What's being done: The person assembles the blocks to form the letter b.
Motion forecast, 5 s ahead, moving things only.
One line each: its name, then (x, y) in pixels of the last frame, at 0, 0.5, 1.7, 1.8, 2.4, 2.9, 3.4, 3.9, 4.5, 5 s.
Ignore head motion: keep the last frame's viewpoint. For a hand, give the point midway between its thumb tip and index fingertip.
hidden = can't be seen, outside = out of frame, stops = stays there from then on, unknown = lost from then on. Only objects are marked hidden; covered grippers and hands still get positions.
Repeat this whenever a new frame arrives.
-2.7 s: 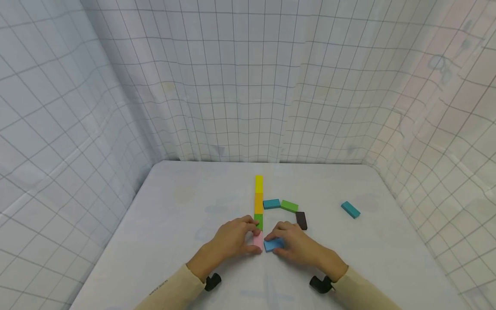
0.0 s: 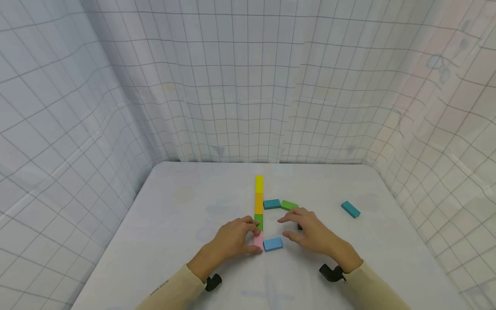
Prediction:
teal block: (350, 209) (350, 209) (350, 209) (350, 209) (350, 209) (350, 210) (350, 211) (349, 211) (344, 211) (336, 211)
right hand: (273, 229) (288, 217) (319, 207) (321, 207) (334, 207) (341, 209) (340, 210) (339, 210) (335, 212) (328, 212)

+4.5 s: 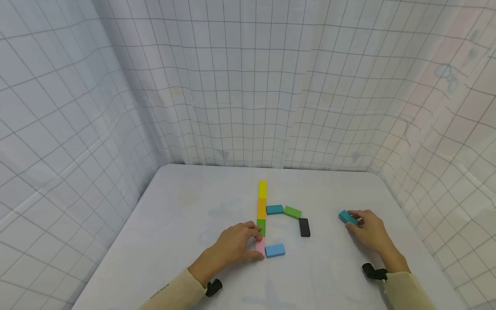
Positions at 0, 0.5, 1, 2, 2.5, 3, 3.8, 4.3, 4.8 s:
teal block: (349, 218) (341, 218) (335, 219) (320, 225) (312, 230) (303, 234) (295, 240) stops
right hand: (339, 218) (332, 219) (325, 220) (311, 226) (303, 230) (295, 234) (286, 241) stops

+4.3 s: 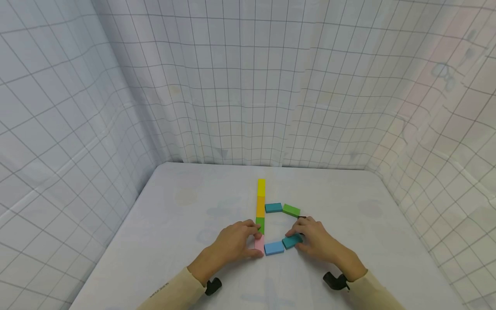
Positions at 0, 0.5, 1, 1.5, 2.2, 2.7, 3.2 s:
right hand: (283, 241) (283, 240) (289, 220) (287, 218) (296, 221) (293, 225) (292, 226)

